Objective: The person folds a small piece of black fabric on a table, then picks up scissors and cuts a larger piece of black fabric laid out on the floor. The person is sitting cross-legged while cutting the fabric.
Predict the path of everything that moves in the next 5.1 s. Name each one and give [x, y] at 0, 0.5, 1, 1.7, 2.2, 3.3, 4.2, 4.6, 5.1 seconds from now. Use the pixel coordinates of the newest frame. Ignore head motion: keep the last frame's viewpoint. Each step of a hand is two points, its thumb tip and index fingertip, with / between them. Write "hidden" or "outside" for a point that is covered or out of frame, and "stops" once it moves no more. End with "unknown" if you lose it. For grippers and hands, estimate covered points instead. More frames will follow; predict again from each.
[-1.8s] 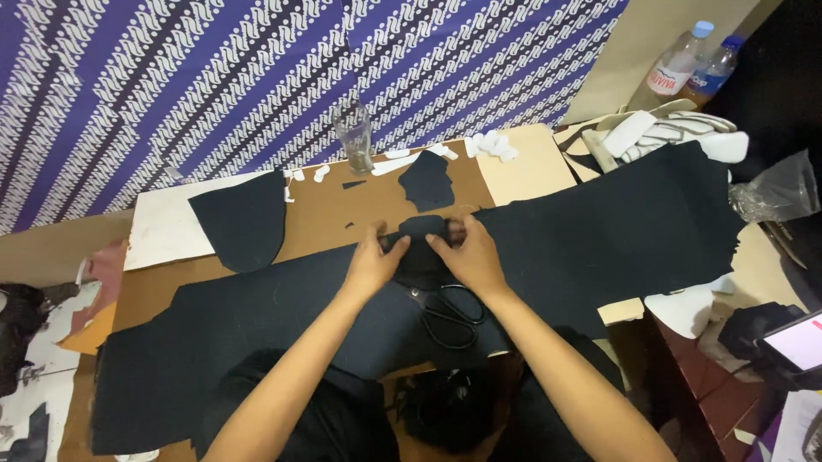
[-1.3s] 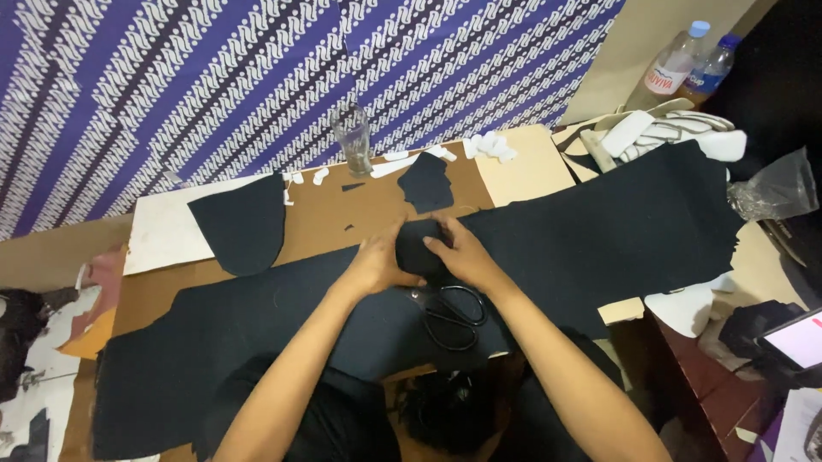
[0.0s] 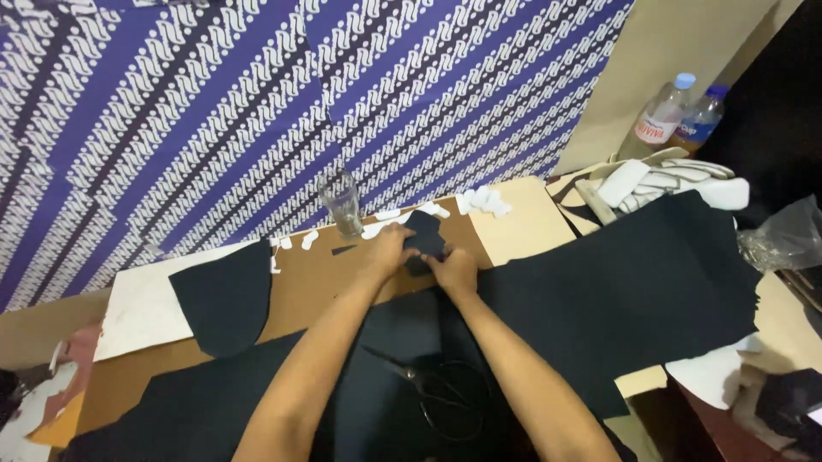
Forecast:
small black fabric piece: [424, 244] [422, 247] [408, 280] [406, 319] [408, 316] [411, 313] hidden hidden hidden
small black fabric piece: hidden hidden hidden hidden hidden hidden [428, 242] [414, 221] [408, 310]
left hand: [416, 251]/[415, 234] [415, 253]/[409, 236] [396, 291]/[388, 289] [391, 328]/[384, 330] [395, 314]/[377, 320] [396, 306]/[385, 304] [416, 255]/[415, 241] [405, 228]/[395, 226] [402, 312]/[397, 316]
right hand: [425, 258]/[442, 257] [419, 255]/[435, 253] [414, 281]/[426, 271] [421, 322]/[428, 312] [420, 317]/[441, 295] [420, 304]/[438, 290] [424, 255]/[450, 243] [419, 229]/[431, 221] [424, 313]/[435, 300]

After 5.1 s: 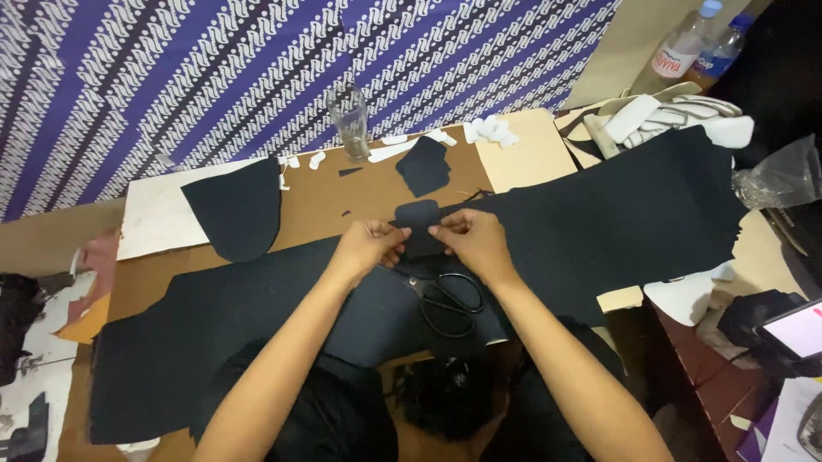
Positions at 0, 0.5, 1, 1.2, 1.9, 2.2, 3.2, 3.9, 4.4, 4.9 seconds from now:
small black fabric piece: hidden hidden hidden [426, 158] [427, 159] [422, 161] [430, 200] [418, 227] stops
left hand: [410, 233]/[404, 238] [407, 235]/[399, 239] [397, 213]/[386, 217] [398, 187]/[392, 188] [419, 166]/[407, 164] [418, 172]/[400, 172] [420, 197]/[409, 194] [410, 229]/[392, 224] [389, 181]/[383, 185] [411, 182]/[394, 181]
right hand: [431, 233]/[441, 223] [433, 233]/[440, 226] [449, 207]/[458, 206] [451, 188]/[448, 180] [437, 180]/[424, 164] [432, 188]/[425, 168] [443, 200]/[450, 198] [430, 229]/[444, 216] [450, 187]/[459, 188] [437, 182]/[454, 173]

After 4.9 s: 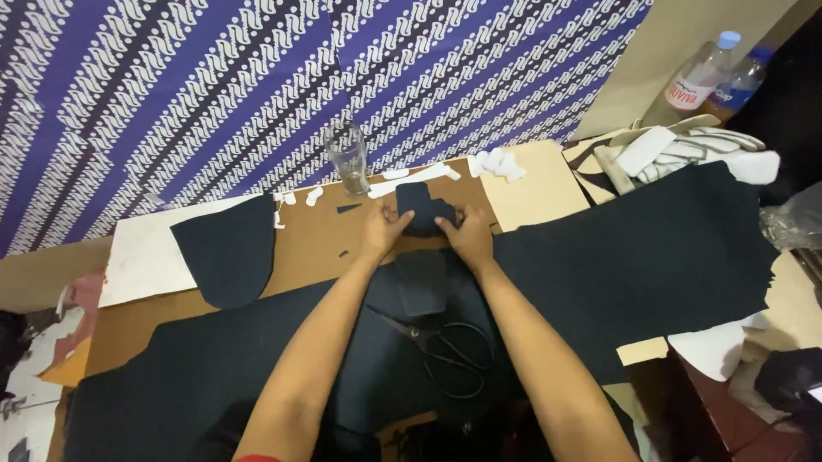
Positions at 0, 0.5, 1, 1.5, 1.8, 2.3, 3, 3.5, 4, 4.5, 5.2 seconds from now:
small black fabric piece: [432, 217] [429, 215] [432, 217] [431, 187] [423, 256] [416, 270] [423, 276] [421, 278] [421, 278] hidden hidden
small black fabric piece: hidden hidden hidden hidden hidden hidden [428, 221] [427, 220] [423, 214] [421, 256] [421, 279]
left hand: [412, 217]/[393, 215] [409, 219]/[406, 212] [410, 222]/[416, 216] [405, 177]/[398, 177] [384, 224]/[403, 239] [405, 271]/[390, 260] [434, 327]/[416, 234] [407, 220]/[402, 213] [417, 212]/[414, 201] [408, 252]/[397, 255] [395, 248]/[387, 248]
right hand: [438, 218]/[457, 208] [447, 219]/[460, 216] [437, 225]/[458, 217] [446, 176]/[443, 171] [427, 251]/[427, 233] [423, 274]/[423, 247] [437, 329]/[416, 230] [438, 224]/[456, 214] [429, 220]/[445, 209] [429, 260]/[434, 244] [435, 227]/[453, 224]

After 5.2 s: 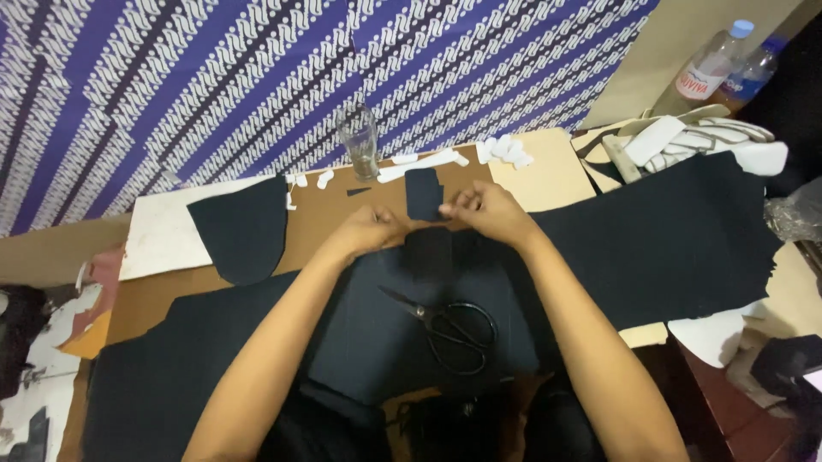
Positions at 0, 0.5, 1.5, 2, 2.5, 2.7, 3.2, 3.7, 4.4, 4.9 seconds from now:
small black fabric piece: [423, 194] [424, 194] [487, 257] [488, 272] [468, 273] [467, 271] [417, 262] [423, 269] [419, 268] [416, 269]
left hand: [403, 232]/[395, 233] [409, 193]/[402, 198] [387, 219]/[391, 213] [464, 299]/[401, 233] [436, 278]/[409, 237] [437, 276]/[411, 236] [400, 249]/[406, 241] [401, 263]/[388, 254] [399, 247]/[395, 252] [382, 217]/[420, 212]
right hand: [444, 211]/[460, 209] [430, 192]/[446, 199] [494, 251]/[503, 220] [509, 267]/[513, 244] [459, 297]/[492, 272] [461, 296]/[489, 276] [434, 268]/[440, 243] [433, 263]/[459, 241] [425, 261]/[458, 255] [411, 330]/[424, 222]

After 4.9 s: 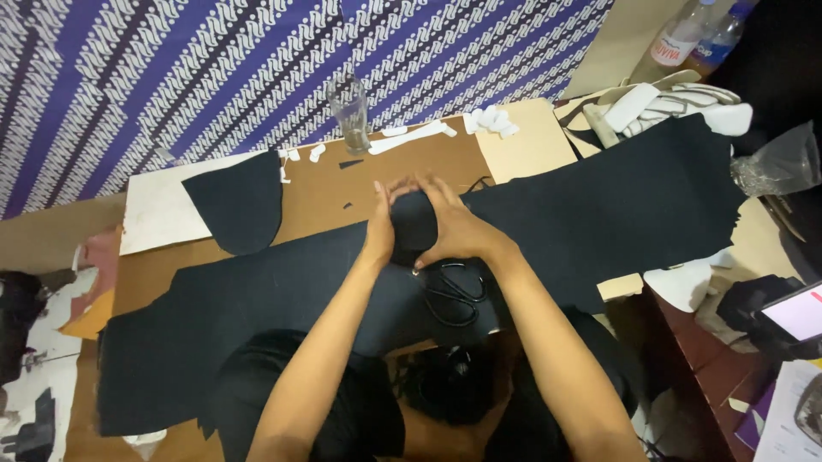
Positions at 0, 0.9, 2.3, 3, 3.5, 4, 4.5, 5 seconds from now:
small black fabric piece: hidden [486, 227] [416, 217] [416, 213] [416, 213] hidden hidden hidden
small black fabric piece: hidden hidden hidden hidden [484, 228] [453, 195] [416, 210] [416, 211]
left hand: [379, 175]/[413, 172] [376, 214]/[369, 192] [400, 196]/[386, 197] [406, 211]/[377, 211] [415, 219]/[387, 209] [398, 209]/[381, 194] [407, 210]/[385, 190] [406, 210]/[380, 197]
right hand: [410, 274]/[417, 178] [473, 239]/[503, 226] [420, 180]/[433, 188] [478, 236]/[505, 229] [472, 242]/[502, 231] [469, 190]/[473, 189] [428, 206]/[441, 197] [474, 244]/[507, 229]

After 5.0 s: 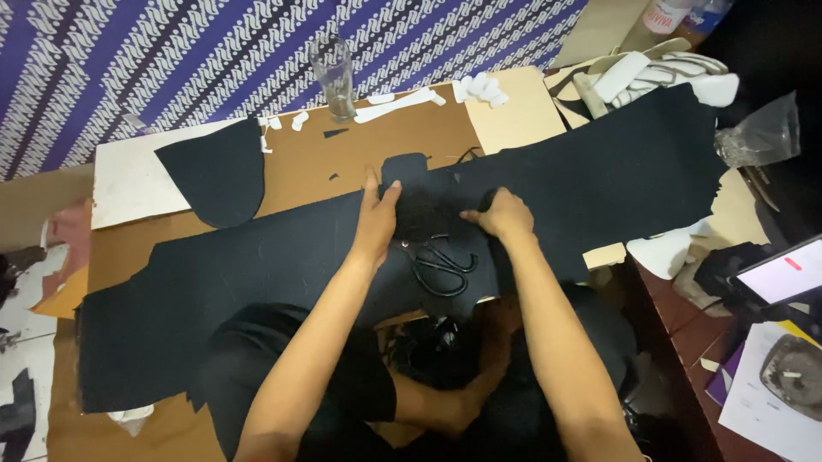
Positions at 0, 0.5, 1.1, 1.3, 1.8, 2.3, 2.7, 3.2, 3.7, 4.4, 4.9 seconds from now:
small black fabric piece: hidden [480, 198] [408, 174] [407, 176] [407, 179] [407, 179] [407, 179] hidden hidden hidden hidden
small black fabric piece: hidden hidden hidden hidden hidden [481, 209] [484, 167] [410, 165] [408, 174] stops
small black fabric piece: hidden hidden hidden hidden hidden hidden hidden hidden hidden [477, 208] [478, 163]
left hand: [397, 179]/[369, 166] [391, 180]/[368, 167] [379, 177]/[372, 167] [386, 178]/[376, 165] [389, 177]/[375, 166] [382, 180]/[372, 171] [361, 174]/[351, 162] [403, 178]/[395, 175] [396, 179]/[384, 177] [368, 172]/[363, 164] [415, 181]/[411, 183]
right hand: [465, 215]/[496, 200] [478, 191]/[488, 194] [424, 167]/[432, 159] [424, 169]/[433, 161] [471, 221]/[499, 212] [469, 224]/[490, 208] [487, 159]/[496, 149] [426, 173]/[433, 173] [428, 177]/[436, 170] [460, 229]/[498, 205] [485, 155]/[494, 156]

